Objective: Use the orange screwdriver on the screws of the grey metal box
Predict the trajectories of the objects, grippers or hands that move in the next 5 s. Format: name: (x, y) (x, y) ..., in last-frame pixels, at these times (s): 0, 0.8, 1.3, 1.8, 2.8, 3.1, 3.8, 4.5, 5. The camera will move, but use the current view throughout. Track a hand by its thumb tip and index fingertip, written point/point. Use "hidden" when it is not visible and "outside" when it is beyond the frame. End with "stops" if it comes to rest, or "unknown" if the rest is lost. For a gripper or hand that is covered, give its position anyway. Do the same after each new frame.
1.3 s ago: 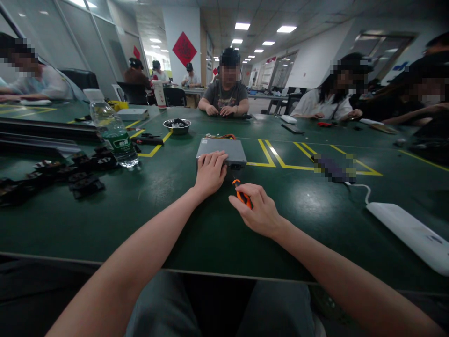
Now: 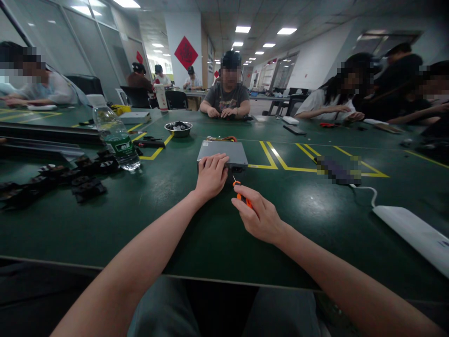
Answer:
orange and black screwdriver: (239, 190) (238, 191) (238, 189) (240, 189) (236, 189) (241, 184) (244, 183) (241, 188) (239, 189)

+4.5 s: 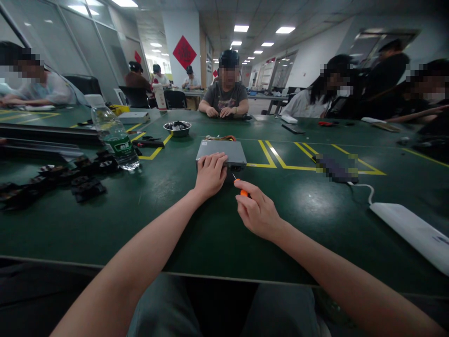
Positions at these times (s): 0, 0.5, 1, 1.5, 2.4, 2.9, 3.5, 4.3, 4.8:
left hand: (316, 164)/(320, 153) (316, 164)/(319, 154) (316, 163)/(319, 154) (311, 161)/(316, 165) (307, 159)/(311, 162) (311, 158)/(316, 148) (315, 163)/(318, 150) stops

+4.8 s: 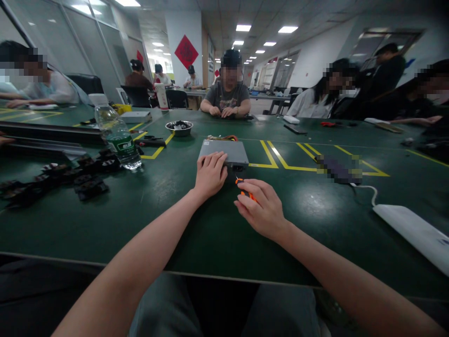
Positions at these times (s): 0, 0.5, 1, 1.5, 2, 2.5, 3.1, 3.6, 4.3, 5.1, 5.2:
orange and black screwdriver: (242, 186) (241, 188) (240, 189) (239, 188) (238, 189) (241, 188) (258, 187) stops
right hand: (332, 200)/(328, 199) (332, 201)/(326, 199) (334, 201)/(325, 196) (333, 200)/(326, 196) (327, 203)/(325, 200) (337, 200)/(327, 197) (352, 195)/(347, 189) (351, 195)/(346, 193) (349, 193)/(346, 190) (346, 194)/(344, 191) (346, 195)/(342, 194)

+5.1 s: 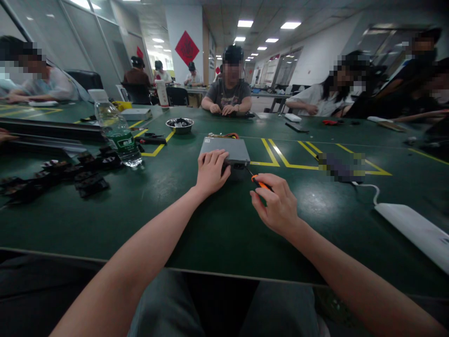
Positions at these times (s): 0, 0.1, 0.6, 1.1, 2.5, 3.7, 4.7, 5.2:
right hand: (347, 192)/(345, 189) (347, 193)/(344, 191) (351, 192)/(345, 188) (350, 192)/(347, 187) (348, 193)/(346, 188) (347, 193)/(349, 183) (356, 189)/(359, 183) (350, 191)/(355, 186)

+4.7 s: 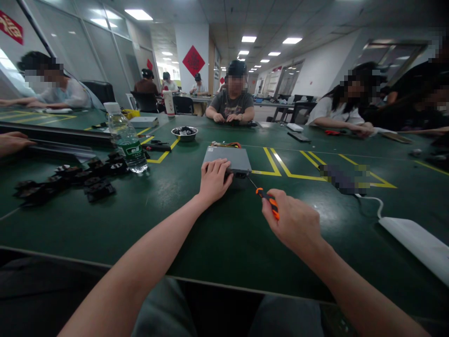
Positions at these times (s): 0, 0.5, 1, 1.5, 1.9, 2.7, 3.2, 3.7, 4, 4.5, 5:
orange and black screwdriver: (263, 195) (261, 197) (265, 195) (257, 199) (245, 200) (239, 204) (244, 197) (244, 196) stops
right hand: (357, 200)/(360, 194) (351, 202)/(357, 197) (354, 200)/(357, 192) (345, 212)/(343, 207) (336, 212)/(333, 207) (329, 219)/(328, 215) (338, 208)/(335, 205) (337, 209)/(335, 209) (335, 205)/(339, 198) (334, 204)/(337, 195) (336, 203)/(331, 199)

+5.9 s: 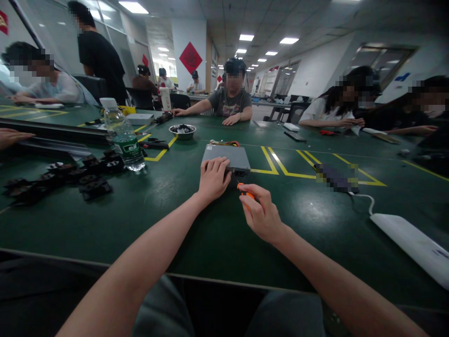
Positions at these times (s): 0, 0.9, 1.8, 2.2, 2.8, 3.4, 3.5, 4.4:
right hand: (338, 199)/(331, 193) (333, 201)/(328, 200) (335, 202)/(330, 197) (337, 200)/(335, 195) (338, 201)/(330, 200) (334, 202)/(330, 200) (337, 202)/(329, 200) (332, 204)/(326, 205)

